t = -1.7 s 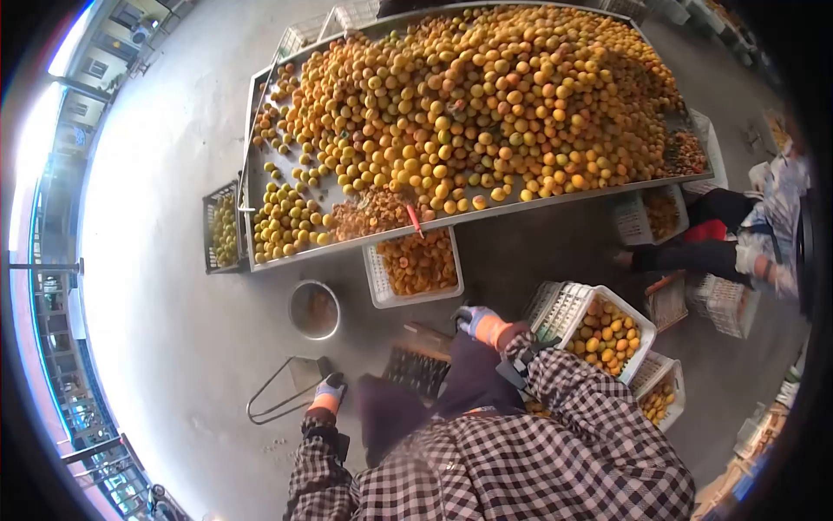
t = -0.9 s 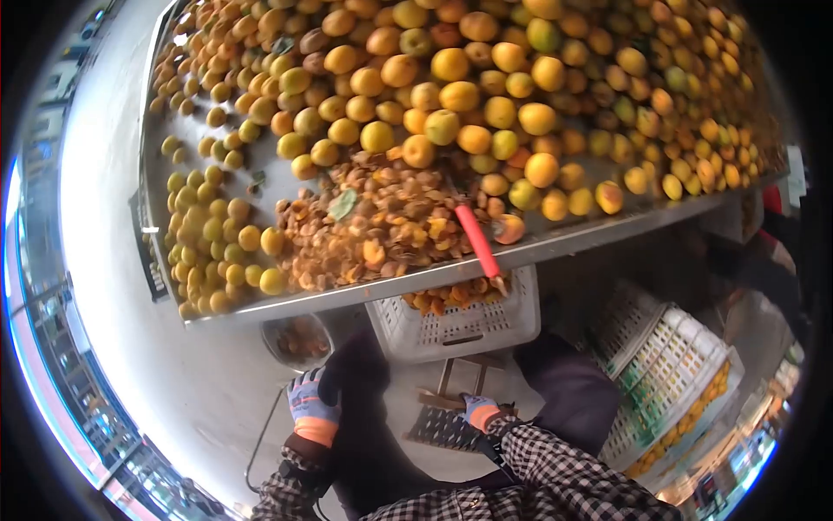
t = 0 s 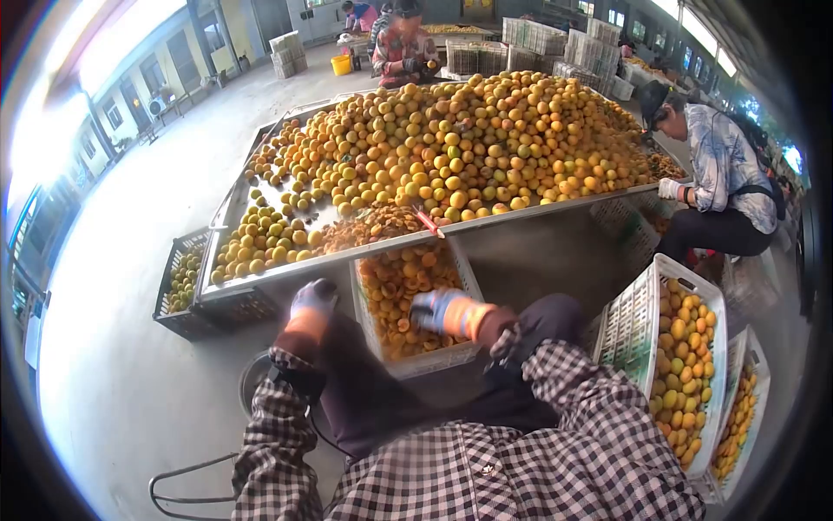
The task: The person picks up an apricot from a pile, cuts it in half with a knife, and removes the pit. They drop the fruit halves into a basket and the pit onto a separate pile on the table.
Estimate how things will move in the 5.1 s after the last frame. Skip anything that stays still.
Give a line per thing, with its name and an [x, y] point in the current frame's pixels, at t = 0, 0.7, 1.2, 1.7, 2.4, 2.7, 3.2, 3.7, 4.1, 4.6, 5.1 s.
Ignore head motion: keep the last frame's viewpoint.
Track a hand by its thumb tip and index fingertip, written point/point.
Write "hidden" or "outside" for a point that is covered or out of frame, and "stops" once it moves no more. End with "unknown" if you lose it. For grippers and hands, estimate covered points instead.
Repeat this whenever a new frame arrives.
red-handled knife: [428, 221] [428, 208] [469, 169] [478, 165] [416, 187] [394, 205] [388, 214] [388, 212] [390, 213] stops
yellow-orange apricot: hidden hidden hidden hidden [384, 189] [367, 194] [363, 195] [367, 193] [368, 195] [369, 197] [377, 192]
left hand: [332, 292]/[331, 286] [380, 204]/[382, 198] [395, 171]/[393, 156] [380, 168]/[380, 161] [385, 192]/[383, 182] [370, 198]/[367, 187] [372, 198]/[368, 184] [379, 197]/[374, 183] [384, 198]/[375, 186] [382, 197]/[376, 188] [375, 188]/[388, 187]
right hand: [416, 317]/[418, 309] [438, 212]/[438, 208] [477, 181]/[482, 173] [485, 181]/[478, 180] [420, 196]/[413, 194] [404, 213]/[395, 198] [398, 225]/[392, 206] [400, 224]/[394, 207] [401, 226]/[393, 209] [395, 231]/[390, 213] [395, 230]/[394, 215]

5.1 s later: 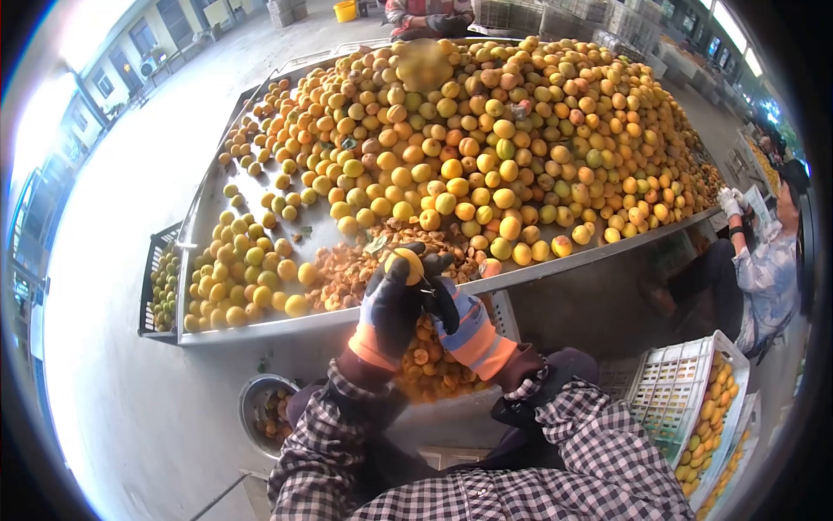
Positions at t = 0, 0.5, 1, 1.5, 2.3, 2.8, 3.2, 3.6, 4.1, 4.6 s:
red-handled knife: [427, 283] [439, 284] [442, 283] [455, 282] [484, 277] [524, 269] [544, 257] [552, 255] [527, 221] [516, 211]
yellow-orange apricot: [404, 266] [417, 256] [424, 262] [436, 268] [443, 297] [443, 289] [461, 294] [470, 292] [469, 262] hidden
left hand: [402, 265]/[421, 248] [396, 251]/[436, 249] [413, 252]/[445, 258] [420, 257]/[442, 262] [443, 303]/[454, 270] [453, 303]/[455, 270] [470, 305]/[474, 277] [482, 304]/[482, 279] [478, 275]/[479, 252] [462, 248]/[456, 236]
right hand: [428, 309]/[427, 284] [440, 309]/[442, 289] [445, 306]/[450, 287] [453, 302]/[460, 274] [464, 302]/[461, 256] [495, 288]/[490, 268] [537, 230]/[519, 226] [541, 233]/[522, 226] [533, 192]/[519, 194] [533, 180]/[521, 184]

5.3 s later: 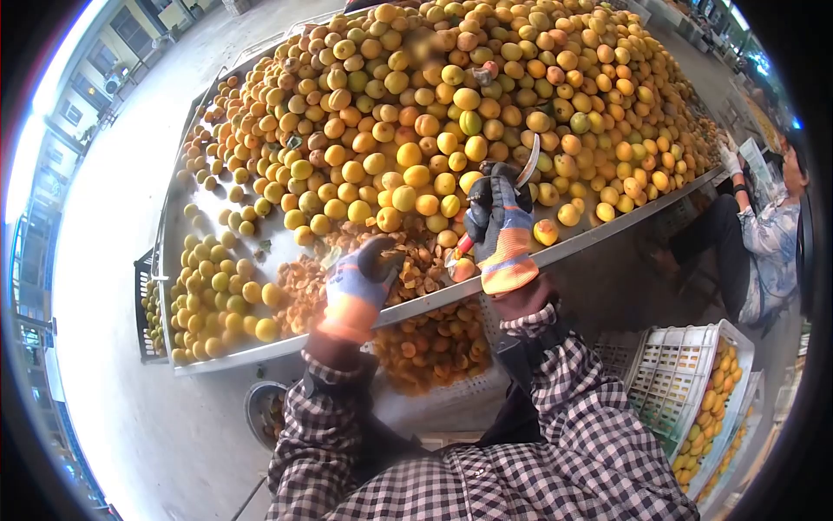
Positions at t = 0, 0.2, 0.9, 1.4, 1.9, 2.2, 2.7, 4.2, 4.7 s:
red-handled knife: [496, 206] [495, 207] [492, 203] [413, 226] [402, 238] [408, 242] [410, 249] [406, 240] [405, 243]
yellow apricot: [388, 220] [388, 220] [387, 215] [377, 217] [374, 228] [373, 230] [379, 235] stops
left hand: [396, 259]/[393, 247] [438, 295]/[443, 281] [388, 229]/[380, 206] [374, 232]/[375, 197] [383, 247]/[376, 204] [380, 252]/[372, 209] [385, 254]/[376, 211] [383, 245]/[390, 211] [372, 226]/[392, 219]
right hand: [500, 169]/[489, 168] [494, 170]/[485, 171] [483, 171]/[476, 167] [409, 247]/[411, 231] [408, 265]/[403, 249] [407, 266]/[404, 244] [397, 274]/[392, 247] [412, 270]/[407, 253] [410, 267]/[411, 249]

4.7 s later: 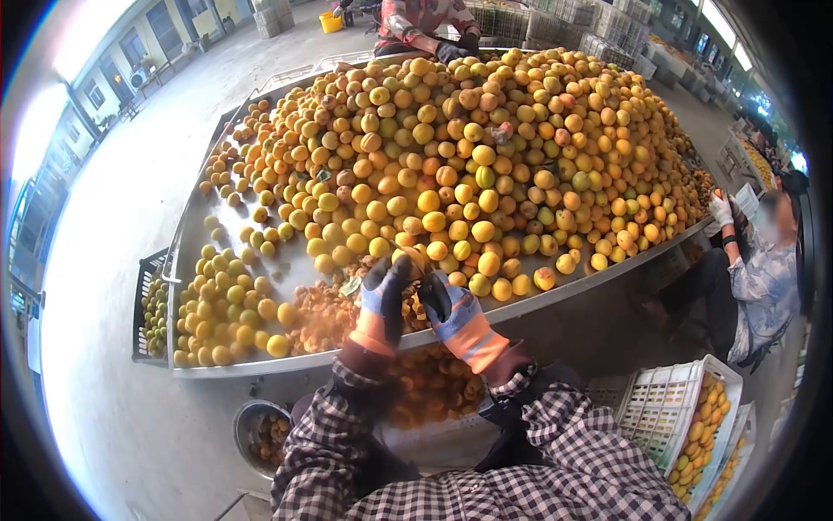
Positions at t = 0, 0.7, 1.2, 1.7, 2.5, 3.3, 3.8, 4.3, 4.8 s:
red-handled knife: [424, 277] [442, 282] [430, 280] [461, 280] [516, 244] [505, 241] [447, 255] [442, 268] hidden
yellow apricot: [407, 263] [428, 265] [418, 271] [406, 278] [455, 299] hidden hidden hidden hidden
orange apricot: hidden hidden hidden hidden [452, 264] [452, 264] [432, 251] [413, 261] [443, 286]
left hand: [402, 258]/[417, 254] [433, 277]/[430, 251] [421, 279]/[416, 251] [415, 286]/[420, 260] [470, 309]/[468, 287] [428, 290]/[427, 281] [421, 290]/[416, 264] [425, 274]/[417, 247] [442, 292]/[438, 271]
right hand: [427, 299]/[428, 283] [434, 297]/[443, 250] [426, 292]/[430, 258] [461, 295]/[444, 277] [518, 232]/[500, 226] [504, 214]/[495, 213] [436, 259]/[438, 238] [441, 275]/[439, 261] [454, 309]/[449, 281]

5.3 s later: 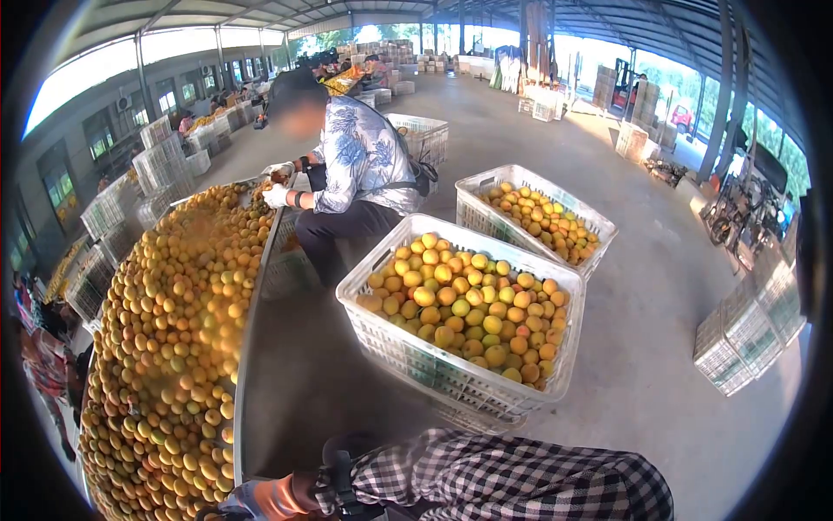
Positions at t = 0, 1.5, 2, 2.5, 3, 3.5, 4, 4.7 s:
red-handled knife: hidden hidden hidden hidden outside [195, 514] [173, 501] [165, 496]
left hand: outside/[220, 516] outside outside outside outside outside outside outside/[211, 519]
right hand: outside/[235, 516] outside/[226, 520] outside outside outside outside/[188, 519] [181, 516]/[177, 516] [158, 501]/[158, 503]

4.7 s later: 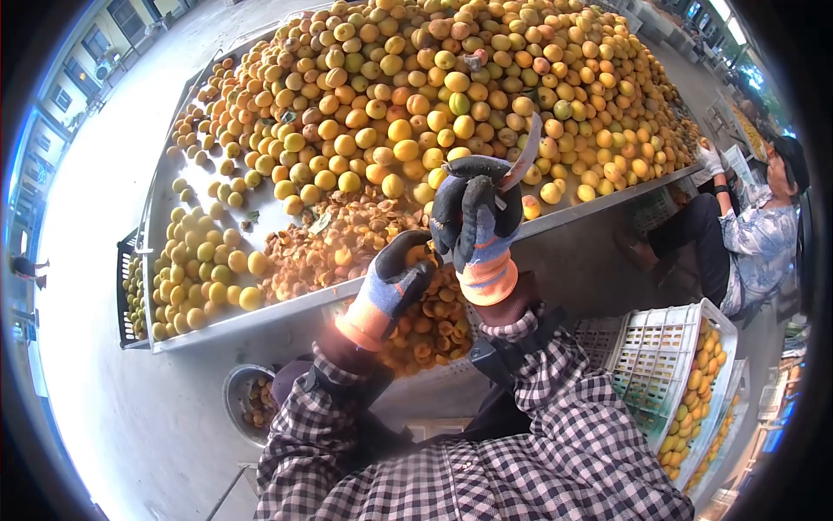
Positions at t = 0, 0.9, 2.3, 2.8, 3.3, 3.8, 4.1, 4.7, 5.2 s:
red-handled knife: [498, 189] [470, 164] [497, 153] [469, 160] [460, 186] [458, 193] [468, 172] [457, 194] [495, 161]
orange apricot: [418, 255] [415, 240] [414, 227] [413, 235] hidden hidden hidden hidden hidden
left hand: [432, 264]/[434, 239] [424, 250]/[426, 229] [433, 235]/[428, 209] [425, 243]/[420, 220] [428, 243]/[427, 216] [432, 242]/[432, 209] [435, 242]/[429, 210] [441, 240]/[433, 210] [207, 357]/[199, 341]
right hand: [479, 176]/[454, 166] [457, 148]/[437, 147] [497, 130]/[472, 131] [466, 139]/[444, 145] [466, 150]/[453, 157] [467, 155]/[454, 162] [471, 143]/[453, 149] [468, 154]/[454, 162] [506, 127]/[490, 128]

